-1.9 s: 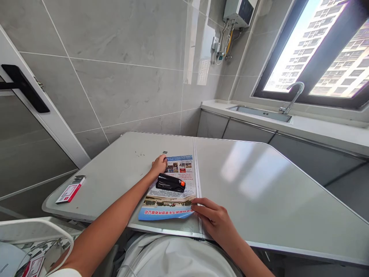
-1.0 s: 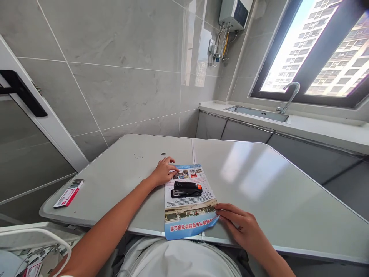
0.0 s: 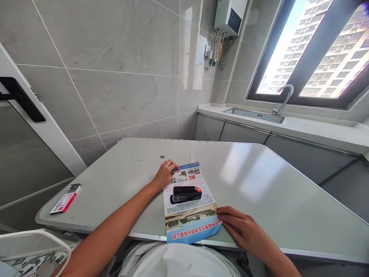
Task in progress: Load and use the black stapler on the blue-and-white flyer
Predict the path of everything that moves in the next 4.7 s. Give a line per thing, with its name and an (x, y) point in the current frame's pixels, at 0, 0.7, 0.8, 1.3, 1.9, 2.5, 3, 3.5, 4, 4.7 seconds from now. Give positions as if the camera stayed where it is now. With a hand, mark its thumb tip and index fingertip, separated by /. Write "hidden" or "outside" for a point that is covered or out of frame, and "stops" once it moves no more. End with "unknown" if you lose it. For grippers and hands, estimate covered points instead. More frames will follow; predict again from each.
black stapler: (186, 194) (186, 194) (186, 194) (186, 194) (186, 194) (186, 194) (186, 194) (186, 194) (191, 186) (195, 182)
blue-and-white flyer: (189, 203) (192, 205) (192, 205) (192, 204) (191, 198) (192, 198) (191, 198) (193, 198) (195, 197) (195, 197)
left hand: (170, 171)/(179, 170) (180, 177)/(182, 172) (178, 176)/(181, 174) (180, 173)/(186, 169) (182, 181)/(190, 175) (183, 179)/(190, 173) (183, 179)/(190, 174) (184, 179)/(190, 173) (184, 178)/(190, 172) (182, 174)/(184, 175)
right hand: (225, 221)/(215, 220) (227, 227)/(219, 228) (227, 228)/(217, 227) (227, 228)/(210, 216) (221, 235)/(208, 213) (223, 235)/(211, 225) (209, 231)/(211, 227) (216, 223)/(227, 231) (195, 192)/(193, 185) (206, 172)/(206, 177)

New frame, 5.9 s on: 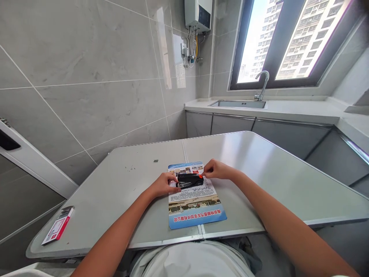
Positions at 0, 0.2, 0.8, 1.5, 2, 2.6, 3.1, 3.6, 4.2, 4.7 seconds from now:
black stapler: (190, 180) (190, 180) (189, 180) (190, 170) (188, 174) (188, 169) (193, 174) (192, 184) (190, 188) (189, 188)
right hand: (205, 176)/(213, 176) (206, 177)/(213, 176) (190, 184)/(188, 177) (195, 173)/(187, 167) (193, 177)/(185, 176) (199, 170)/(188, 167) (194, 180)/(192, 172) (195, 191)/(190, 180) (188, 194)/(177, 183) (186, 196)/(177, 191)

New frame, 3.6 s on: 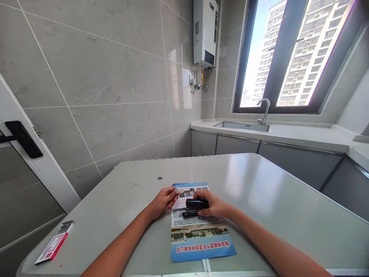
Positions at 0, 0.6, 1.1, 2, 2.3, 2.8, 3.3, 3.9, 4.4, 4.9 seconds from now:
black stapler: (197, 207) (194, 212) (193, 211) (197, 210) (197, 210) (197, 210) (197, 210) (197, 210) (196, 209) (195, 200)
strip of staples: (160, 178) (160, 178) (160, 178) (160, 178) (160, 178) hidden hidden (176, 189) (178, 197) (181, 196)
strip of staples: hidden (181, 199) (183, 204) (212, 182) (218, 177) stops
left hand: (177, 190)/(178, 197) (180, 200)/(182, 207) (182, 206)/(188, 210) (167, 185)/(167, 181) (164, 187)/(164, 181) (159, 186)/(164, 186) (163, 183)/(166, 184) (176, 190)/(178, 188) (180, 200)/(173, 198) (182, 200)/(177, 197)
right hand: (200, 215)/(195, 202) (193, 218)/(182, 204) (191, 220)/(182, 213) (209, 180)/(205, 177) (218, 176)/(215, 174) (220, 176)/(220, 176) (221, 179)/(222, 180) (207, 186)/(209, 191) (196, 216)/(192, 206) (195, 205)/(194, 199)

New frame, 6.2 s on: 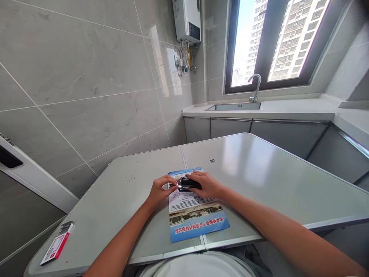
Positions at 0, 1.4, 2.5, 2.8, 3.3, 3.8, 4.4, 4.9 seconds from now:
black stapler: (190, 184) (191, 184) (190, 195) (204, 164) (212, 168) (210, 169) (208, 169) (207, 170)
left hand: (178, 187)/(177, 186) (179, 190)/(179, 188) (185, 199)/(181, 189) (180, 189)/(181, 183) (182, 195)/(184, 184) (182, 197)/(184, 186) stops
right hand: (190, 189)/(189, 185) (191, 189)/(189, 185) (189, 200)/(185, 192) (202, 166)/(200, 158) (211, 171)/(205, 163) (207, 172)/(202, 164) (206, 171)/(199, 168) (207, 171)/(200, 171)

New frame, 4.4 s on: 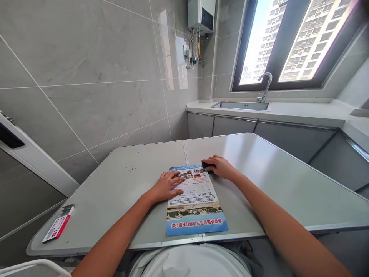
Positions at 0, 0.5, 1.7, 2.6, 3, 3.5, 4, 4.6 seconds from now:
black stapler: (209, 165) (208, 167) (200, 163) (200, 181) (218, 179) (220, 179) stops
blue-and-white flyer: (194, 199) (194, 198) (194, 198) (208, 194) (227, 192) stops
left hand: (183, 192)/(185, 180) (183, 192)/(185, 180) (180, 184)/(184, 178) (171, 177)/(174, 177) (172, 178)/(174, 178) (171, 178)/(173, 177) (170, 178)/(171, 179) (171, 179)/(172, 180)
right hand: (208, 167)/(200, 163) (208, 168)/(202, 167) (205, 168)/(206, 166) (206, 188)/(202, 180) (227, 187)/(214, 176) (227, 183)/(217, 174) (232, 158)/(235, 163) (232, 158)/(235, 162)

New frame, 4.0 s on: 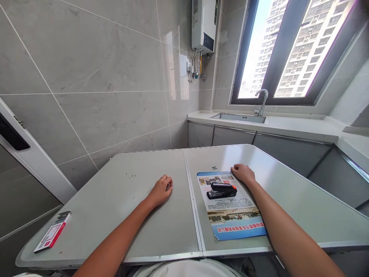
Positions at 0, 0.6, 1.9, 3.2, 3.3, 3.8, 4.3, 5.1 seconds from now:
black stapler: (222, 190) (222, 190) (212, 195) (155, 202) stops
blue-and-white flyer: (229, 203) (229, 203) (222, 207) (163, 218) stops
left hand: (171, 187)/(172, 188) (171, 188)/(172, 189) (183, 185)/(188, 181) (153, 183)/(158, 181) (159, 182)/(163, 180) (169, 185)/(172, 182) (174, 188)/(179, 181) (174, 189)/(181, 182)
right hand: (233, 168)/(236, 173) (233, 168)/(235, 173) (218, 203)/(206, 190) (158, 215)/(151, 198) (159, 218)/(151, 197) (162, 213)/(155, 199) stops

